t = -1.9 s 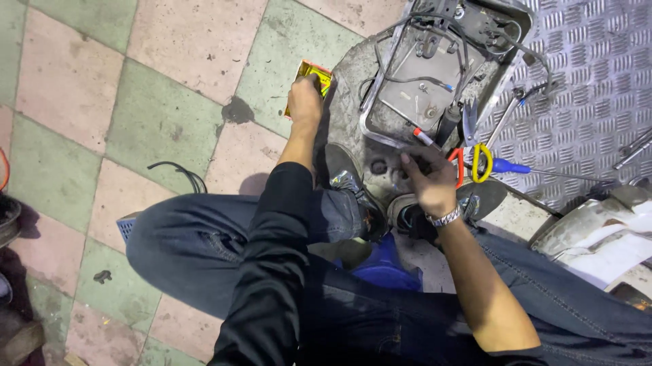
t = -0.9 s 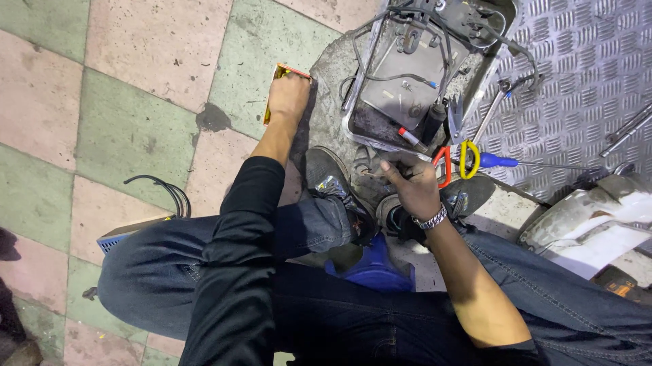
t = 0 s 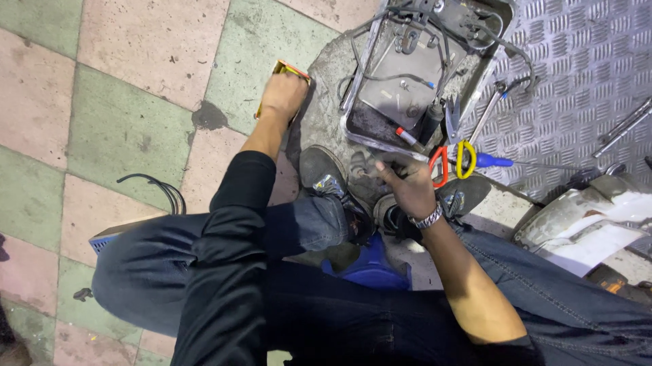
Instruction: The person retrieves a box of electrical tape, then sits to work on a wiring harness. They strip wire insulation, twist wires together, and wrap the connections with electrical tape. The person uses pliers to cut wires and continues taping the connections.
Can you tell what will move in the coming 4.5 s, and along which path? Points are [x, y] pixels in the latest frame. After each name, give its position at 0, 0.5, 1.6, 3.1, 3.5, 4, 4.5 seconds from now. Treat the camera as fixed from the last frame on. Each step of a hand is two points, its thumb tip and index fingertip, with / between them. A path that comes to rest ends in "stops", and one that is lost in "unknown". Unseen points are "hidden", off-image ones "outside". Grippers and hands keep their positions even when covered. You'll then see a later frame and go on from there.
small orange cardboard box with yellow contents: [283, 93] [284, 144] stops
red heat-shrink sleeve: hidden [326, 68] [392, 190] [421, 211] [417, 216] [416, 206] [461, 196]
black turn signal lamp with cable: [372, 171] [374, 184] [396, 246] [393, 233] [391, 234] [391, 232] [382, 230]
left hand: [294, 87]/[294, 89] [312, 67]/[317, 52] [381, 181]/[382, 153] [416, 235]/[417, 204] [412, 228]/[410, 204] [413, 227]/[398, 205] [408, 288]/[415, 197]
right hand: [381, 166]/[380, 162] [391, 174]/[387, 165] [422, 228]/[420, 226] [428, 214]/[426, 209] [425, 213]/[422, 211] [426, 216]/[423, 219] [462, 210]/[462, 209]

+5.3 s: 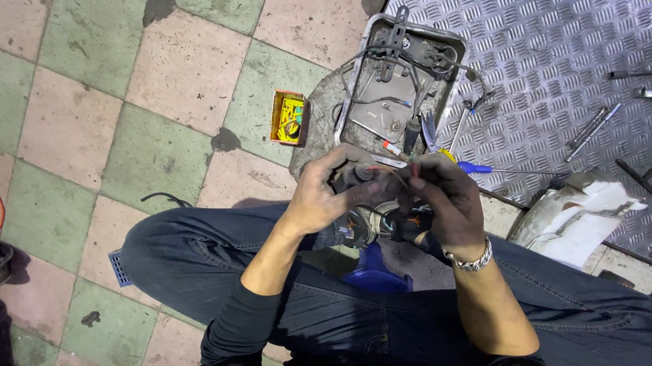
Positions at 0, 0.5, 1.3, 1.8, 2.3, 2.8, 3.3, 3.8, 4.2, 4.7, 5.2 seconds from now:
red heat-shrink sleeve: [415, 170] [414, 177] [412, 188] [402, 163] [414, 169] [413, 175] [401, 170] [445, 219] [490, 270] [568, 356] [467, 243]
black turn signal lamp with cable: [357, 177] [358, 181] [370, 195] [376, 184] [390, 202] [393, 214] [388, 218] [385, 242] [448, 324] [512, 356] [421, 251]
left hand: [378, 192]/[371, 165] [377, 179]/[376, 170] [378, 188]/[386, 178] [364, 177]/[375, 164] [379, 180]/[384, 176] [385, 186]/[387, 188] [380, 183]/[387, 186] [377, 210]/[390, 196] [461, 277]/[474, 240] outside [431, 272]/[445, 235]
right hand: [408, 181]/[408, 171] [416, 173]/[407, 174] [399, 189]/[394, 179] [391, 215]/[403, 224] [406, 181]/[400, 171] [397, 185]/[400, 180] [390, 191]/[391, 180] [408, 215]/[397, 196] [497, 283]/[495, 270] outside/[608, 363] [479, 262]/[477, 246]

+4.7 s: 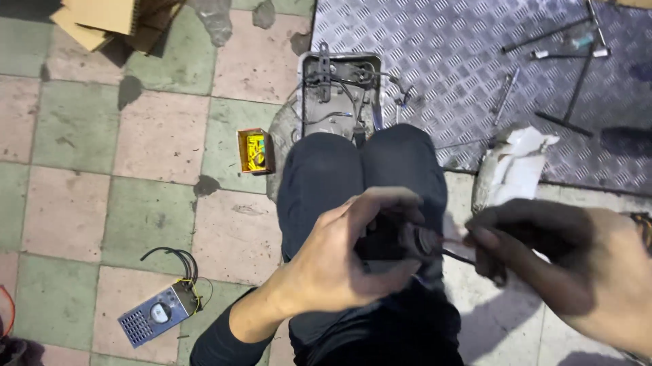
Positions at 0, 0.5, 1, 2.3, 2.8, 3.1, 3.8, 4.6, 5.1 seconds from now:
red heat-shrink sleeve: [450, 241] [374, 196] [377, 203] hidden hidden [382, 201] [381, 173] [367, 223] [345, 234]
black turn signal lamp with cable: [395, 241] [340, 208] [347, 208] [348, 211] [351, 213] [354, 211] [376, 211] [379, 224] [367, 220]
left hand: [405, 271]/[412, 201] [351, 221]/[346, 187] [357, 220]/[355, 183] [367, 206]/[368, 196] [367, 204]/[371, 197] [367, 207]/[368, 197] [381, 176]/[376, 141] [425, 160]/[422, 127] [456, 118]/[458, 94]
right hand: [488, 242]/[476, 235] [386, 206]/[382, 196] [386, 213]/[385, 201] [387, 213]/[381, 202] [392, 216]/[386, 198] [397, 224]/[393, 196] [453, 205]/[449, 183] [445, 157]/[430, 134] [436, 138]/[420, 136]

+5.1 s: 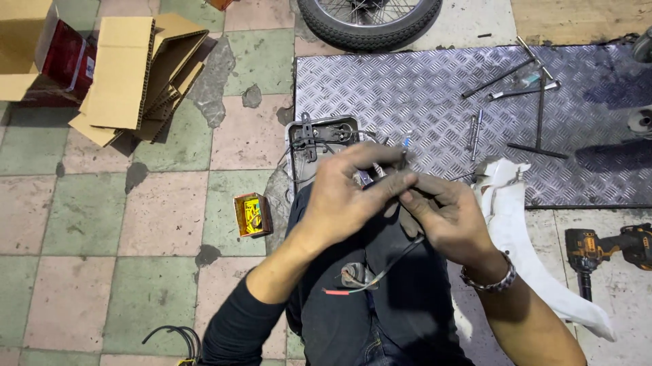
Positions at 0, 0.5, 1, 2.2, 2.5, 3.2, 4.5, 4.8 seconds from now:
red heat-shrink sleeve: [337, 293] [358, 282] [350, 295] [357, 264] [358, 266] [358, 263] [371, 259] [375, 258]
black turn signal lamp with cable: [356, 277] [363, 281] [362, 289] [364, 284] [359, 286] [354, 286] [356, 275] [357, 276]
left hand: [413, 178]/[411, 159] [361, 154]/[356, 150] [336, 132]/[337, 134] [350, 289]/[343, 265] [348, 274]/[344, 267] [348, 273]/[346, 266] [362, 280]/[358, 250] [375, 270]/[374, 249]
right hand: [406, 191]/[392, 191] [378, 193]/[370, 183] [356, 159]/[354, 169] [385, 148]/[384, 156] [390, 166]/[394, 149] [379, 277]/[367, 264] [395, 265]/[386, 257] [401, 267]/[389, 257]

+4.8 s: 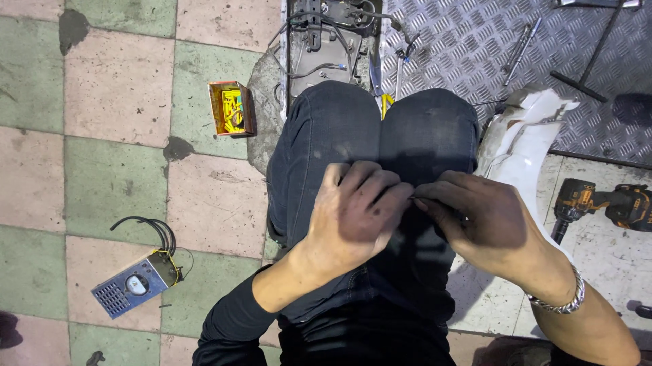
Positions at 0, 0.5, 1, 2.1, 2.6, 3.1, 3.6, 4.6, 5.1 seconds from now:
red heat-shrink sleeve: [399, 196] [405, 195] hidden [409, 213] [411, 216] [407, 203] [407, 208] [390, 210] [389, 212]
black turn signal lamp with cable: [374, 216] [377, 219] [379, 228] [376, 232] [377, 233] [375, 228] [375, 228] [381, 229] [388, 231]
left hand: [400, 212]/[404, 186] [393, 206]/[395, 180] [394, 213]/[408, 194] [384, 216]/[389, 209] [377, 216]/[370, 215] [375, 211]/[371, 208] [375, 210]/[381, 204] [370, 216]/[370, 210] [383, 213]/[360, 219]
right hand: [429, 210]/[418, 196] [435, 207]/[422, 195] [441, 212]/[419, 196] [431, 225]/[428, 217] [433, 224]/[434, 222] [471, 209]/[469, 196] [475, 214]/[475, 201] [463, 201]/[471, 203] [465, 201]/[459, 194]

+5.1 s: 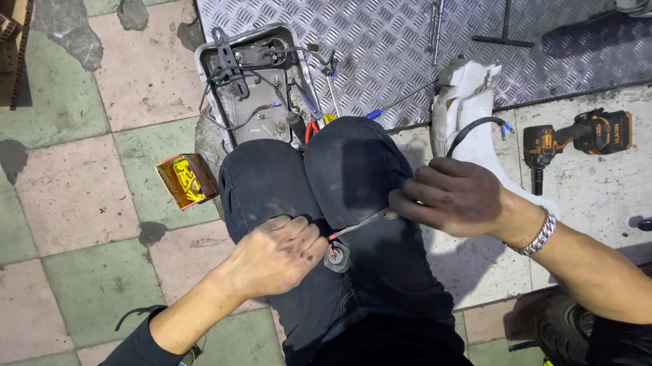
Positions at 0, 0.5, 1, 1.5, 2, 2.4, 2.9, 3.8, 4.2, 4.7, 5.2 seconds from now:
red heat-shrink sleeve: [333, 237] [323, 216] [286, 233] [266, 252] [290, 239] [305, 228] [302, 210] [285, 209] [279, 202] [284, 194] [286, 202]
black turn signal lamp with cable: [337, 256] [337, 247] [330, 250] [324, 226] [343, 218] [367, 218] [357, 208] [338, 226] [338, 222] [337, 212] [339, 215]
left hand: [325, 242]/[309, 251] [316, 225]/[307, 231] [278, 244]/[272, 257] [288, 254]/[274, 264] [305, 236]/[305, 234] [255, 251]/[224, 230] [211, 246]/[214, 244] [243, 293]/[219, 290] [256, 267]/[274, 275] [263, 270]/[272, 279] [279, 293]/[277, 286]
right hand: [402, 204]/[399, 194] [354, 271]/[353, 256] [335, 253]/[331, 234] [319, 240]/[305, 224] [336, 241]/[317, 211] [358, 239]/[339, 204] [273, 299]/[254, 278] [240, 246]/[229, 235] [240, 234]/[230, 234] [247, 230]/[238, 228] [252, 296]/[266, 303]

